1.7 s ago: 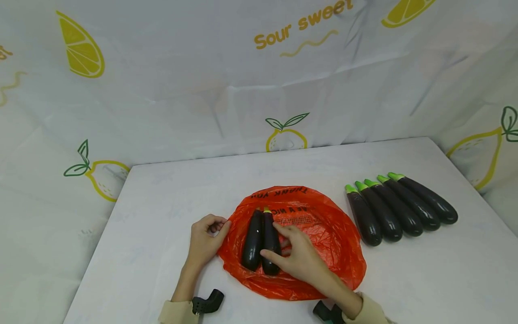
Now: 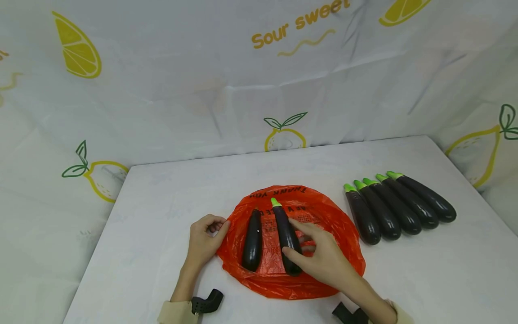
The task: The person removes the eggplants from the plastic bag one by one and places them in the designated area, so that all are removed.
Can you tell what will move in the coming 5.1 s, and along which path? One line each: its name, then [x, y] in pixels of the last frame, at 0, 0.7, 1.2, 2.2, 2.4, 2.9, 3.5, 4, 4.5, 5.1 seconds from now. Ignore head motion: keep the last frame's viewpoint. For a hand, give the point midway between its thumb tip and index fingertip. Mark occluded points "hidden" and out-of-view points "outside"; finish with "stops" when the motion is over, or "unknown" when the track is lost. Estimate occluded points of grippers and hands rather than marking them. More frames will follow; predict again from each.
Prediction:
dark purple eggplant with green stem: [288, 239] [313, 236] [331, 237] [391, 264] [403, 274] [412, 285] [408, 283] stops
right hand: [291, 236] [318, 235] [335, 237] [396, 263] [408, 275] [419, 293] [416, 291] [411, 289] [410, 279] [382, 255]

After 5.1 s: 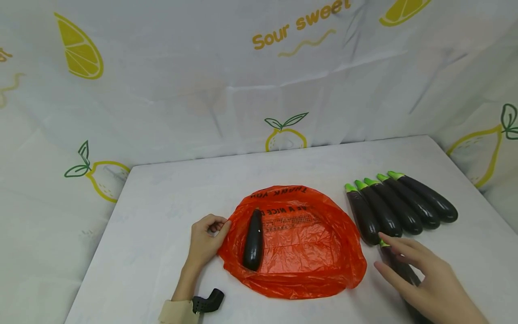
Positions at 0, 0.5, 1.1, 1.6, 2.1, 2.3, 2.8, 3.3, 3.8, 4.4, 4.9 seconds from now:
dark purple eggplant with green stem: [254, 241] [254, 241] [254, 241] [254, 241] [254, 241] [254, 241] [255, 241] [257, 241] [262, 241] [271, 242] [282, 243]
right hand: [383, 255] [337, 238] [288, 236] [267, 237] [259, 238] [258, 237] [257, 237] [260, 237] [266, 236] [276, 239] [286, 241]

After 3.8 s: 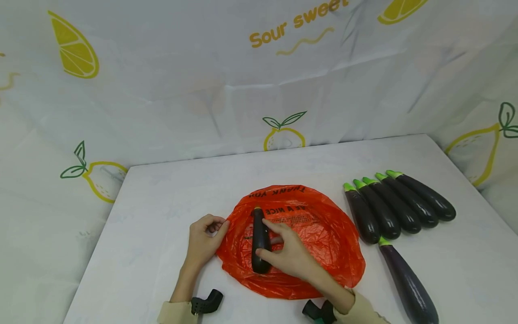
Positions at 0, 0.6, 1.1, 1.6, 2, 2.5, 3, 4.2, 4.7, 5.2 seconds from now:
dark purple eggplant with green stem: [261, 241] [270, 241] [281, 243] [300, 242] [323, 244] [367, 248] [408, 258] [426, 284] [424, 283] hidden
right hand: [265, 236] [274, 239] [285, 241] [305, 240] [329, 244] [376, 250] [419, 259] [443, 280] [437, 284] unknown

